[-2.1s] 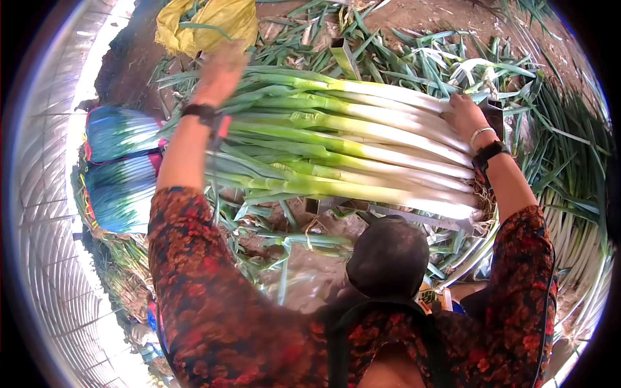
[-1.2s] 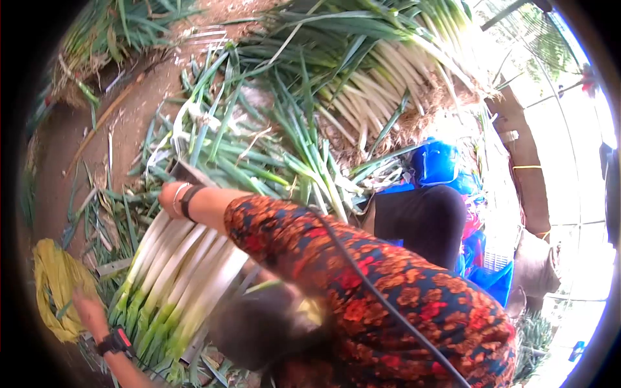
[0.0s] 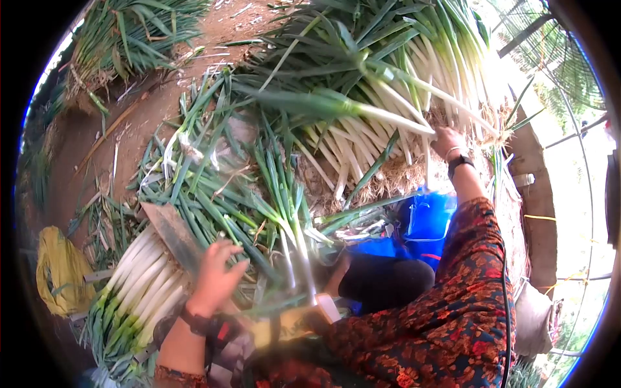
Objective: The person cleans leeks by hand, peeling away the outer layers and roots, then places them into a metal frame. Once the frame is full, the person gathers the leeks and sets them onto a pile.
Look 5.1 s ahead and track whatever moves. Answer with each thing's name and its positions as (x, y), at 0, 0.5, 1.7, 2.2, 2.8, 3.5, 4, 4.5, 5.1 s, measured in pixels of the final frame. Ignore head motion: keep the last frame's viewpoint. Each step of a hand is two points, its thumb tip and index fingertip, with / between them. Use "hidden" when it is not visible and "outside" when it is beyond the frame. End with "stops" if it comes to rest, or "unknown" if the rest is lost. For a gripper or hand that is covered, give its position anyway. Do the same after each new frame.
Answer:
small bunch of thick leeks: (367, 109) (285, 174) (207, 225) (171, 239) (134, 267) (141, 274) (132, 273) (121, 297) (123, 313)
left hand: (245, 265)/(237, 251) (247, 254)/(240, 242) (209, 254)/(207, 247) (162, 242)/(166, 239) (111, 267)/(116, 257) (102, 276)/(107, 268) (103, 271)/(107, 263) (102, 277)/(107, 269) (106, 301)/(106, 294)
right hand: (436, 141)/(437, 134) (348, 200)/(353, 188) (178, 214)/(200, 206) (249, 225)/(249, 224) (301, 288)/(304, 284) (266, 329)/(264, 318) (211, 289)/(212, 281) (222, 359)/(220, 345) (229, 332)/(226, 317)

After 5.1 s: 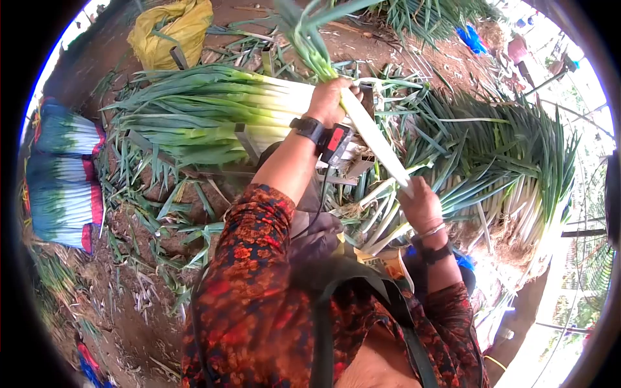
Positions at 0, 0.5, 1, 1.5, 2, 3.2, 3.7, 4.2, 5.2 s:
small bunch of thick leeks: (347, 99) (292, 110) (306, 118) (266, 67) (275, 80) (294, 88) (294, 88) (294, 88) hidden
long leek with drooping leaves: hidden hidden hidden hidden hidden (393, 237) (399, 224) (426, 198) (231, 72)
left hand: (348, 79)/(347, 79) (288, 115)/(280, 107) (287, 116)/(293, 106) (233, 61)/(237, 50) (255, 70)/(253, 69) (257, 55)/(251, 54) (364, 86)/(360, 81) (433, 190)/(450, 183) (184, 68)/(188, 51)
right hand: (402, 192)/(409, 184) (418, 158)/(422, 144) (414, 176)/(425, 161) (340, 93)/(344, 81) (337, 98)/(348, 93) (400, 229)/(399, 239) (410, 216)/(402, 219) (415, 206)/(423, 204) (303, 92)/(302, 77)

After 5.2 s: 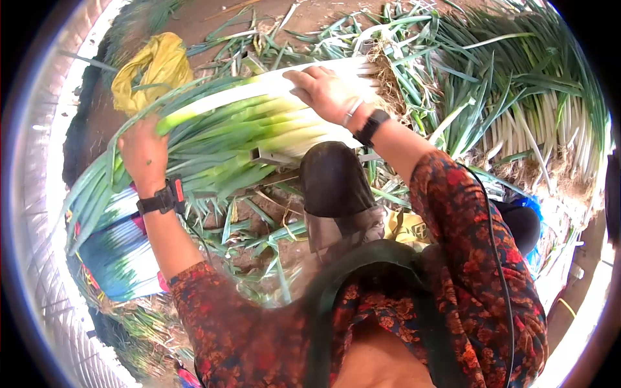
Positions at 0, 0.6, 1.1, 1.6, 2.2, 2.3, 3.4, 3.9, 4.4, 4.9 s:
long leek with drooping leaves: (218, 100) (273, 80) (267, 83) (283, 78) (283, 78) hidden hidden hidden hidden hidden
slender pale leek: (448, 118) (448, 118) (448, 118) (448, 118) (448, 118) (448, 118) (435, 114) (422, 115) (403, 104) (240, 84)
left hand: (165, 132)/(158, 117) (245, 85)/(241, 76) (197, 98)/(194, 95) (197, 112)/(188, 99) (324, 48)/(320, 23) (412, 90)/(415, 69) (443, 98)/(443, 108) (432, 89)/(435, 94) (403, 75)/(404, 81) (201, 87)/(209, 86)
right hand: (299, 91)/(290, 75) (333, 64)/(331, 54) (333, 66)/(331, 49) (335, 68)/(334, 57) (419, 60)/(416, 59) (462, 109)/(458, 112) (447, 177)/(444, 182) (450, 90)/(448, 104) (447, 135)/(430, 137) (350, 107)/(347, 95)

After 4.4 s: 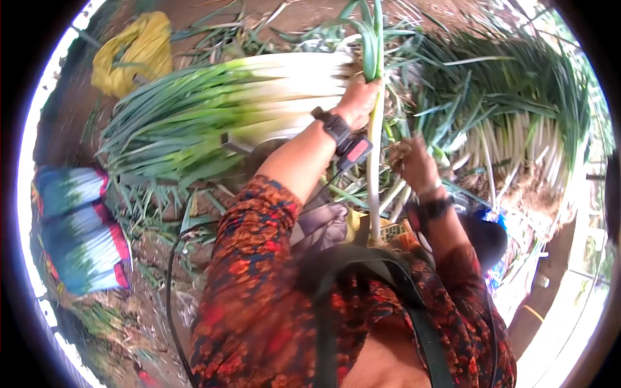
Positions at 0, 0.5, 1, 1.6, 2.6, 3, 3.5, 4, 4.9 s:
slender pale leek: (376, 107) (221, 67) (245, 102) (252, 110) hidden hidden hidden hidden hidden
leek with long blue-green leaves: (419, 166) (419, 166) (421, 168) (423, 171) (434, 148) (302, 102) (244, 60) (259, 58) (356, 59)
leek with short bent leaves: hidden hidden hidden (423, 167) (423, 167) (423, 167) hidden hidden (411, 170)
left hand: (383, 77)/(382, 83) (185, 61)/(192, 62) (224, 106)/(219, 100) (222, 107)/(215, 103) (363, 96)/(384, 79) (285, 81)/(287, 84) (200, 88)/(197, 74) (213, 80)/(211, 71) (416, 128)/(416, 118)
right hand: (417, 138)/(401, 140) (327, 100)/(326, 88) (322, 100)/(324, 97) (422, 161)/(423, 162) (418, 171)/(417, 174) (364, 184)/(365, 165) (319, 66)/(321, 62) (332, 70)/(334, 72) (396, 196)/(401, 201)

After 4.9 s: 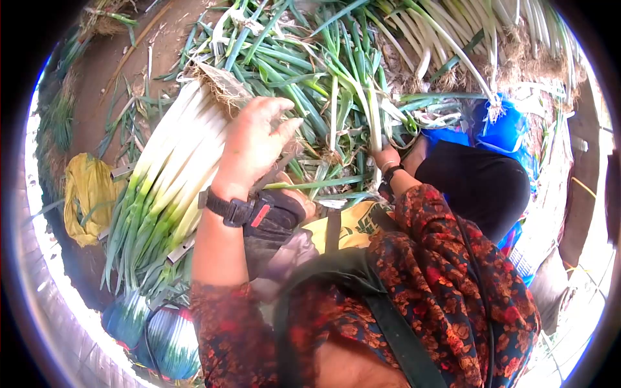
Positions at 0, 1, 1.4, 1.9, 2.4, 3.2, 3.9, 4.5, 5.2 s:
leek with short bent leaves: (374, 107) (263, 133) (244, 140) (118, 239) (145, 197) (162, 193) hidden hidden hidden
thin leek with short leaves: hidden hidden hidden hidden hidden hidden (350, 84) (371, 95) (207, 310)
left hand: (295, 125)/(290, 107) (259, 89)/(262, 82) (237, 100)/(237, 99) (94, 240)/(97, 234) (139, 216)/(131, 215) (130, 199)/(129, 197) (262, 93)/(265, 89) (283, 81)/(285, 77) (301, 59)/(302, 67)
right hand: (371, 149)/(382, 149) (245, 58)/(265, 88) (335, 56)/(321, 69) (210, 212)/(197, 197) (188, 130)/(190, 126) (234, 82)/(233, 76) (327, 125)/(335, 127) (373, 136)/(383, 133) (345, 194)/(348, 182)

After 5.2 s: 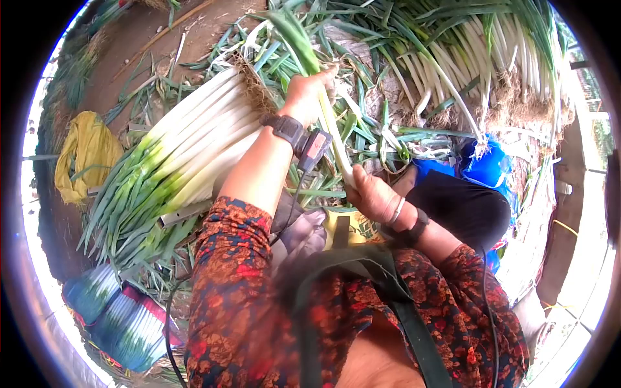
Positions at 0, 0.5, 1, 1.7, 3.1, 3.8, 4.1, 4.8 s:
thin leek with short leaves: (323, 102) (394, 132) (352, 78) (370, 50) (288, 117) (283, 157) (258, 139) (126, 243)
thin leek with bushy roots: (442, 76) (442, 76) (442, 76) (411, 69) (324, 86) (333, 97) (299, 97) (142, 212)
left hand: (335, 68)/(333, 76) (343, 89)/(346, 91) (309, 54)/(308, 64) (323, 53)/(325, 63) (314, 61)/(330, 73) (318, 71)/(331, 88) (270, 65)/(281, 80) (120, 202)/(133, 217)
right hand: (346, 186)/(350, 178) (351, 138)/(352, 144) (552, 134)/(553, 137) (403, 128)/(406, 128) (328, 35)/(326, 47) (350, 10)/(353, 11) (389, 141)/(394, 133) (237, 133)/(226, 124)

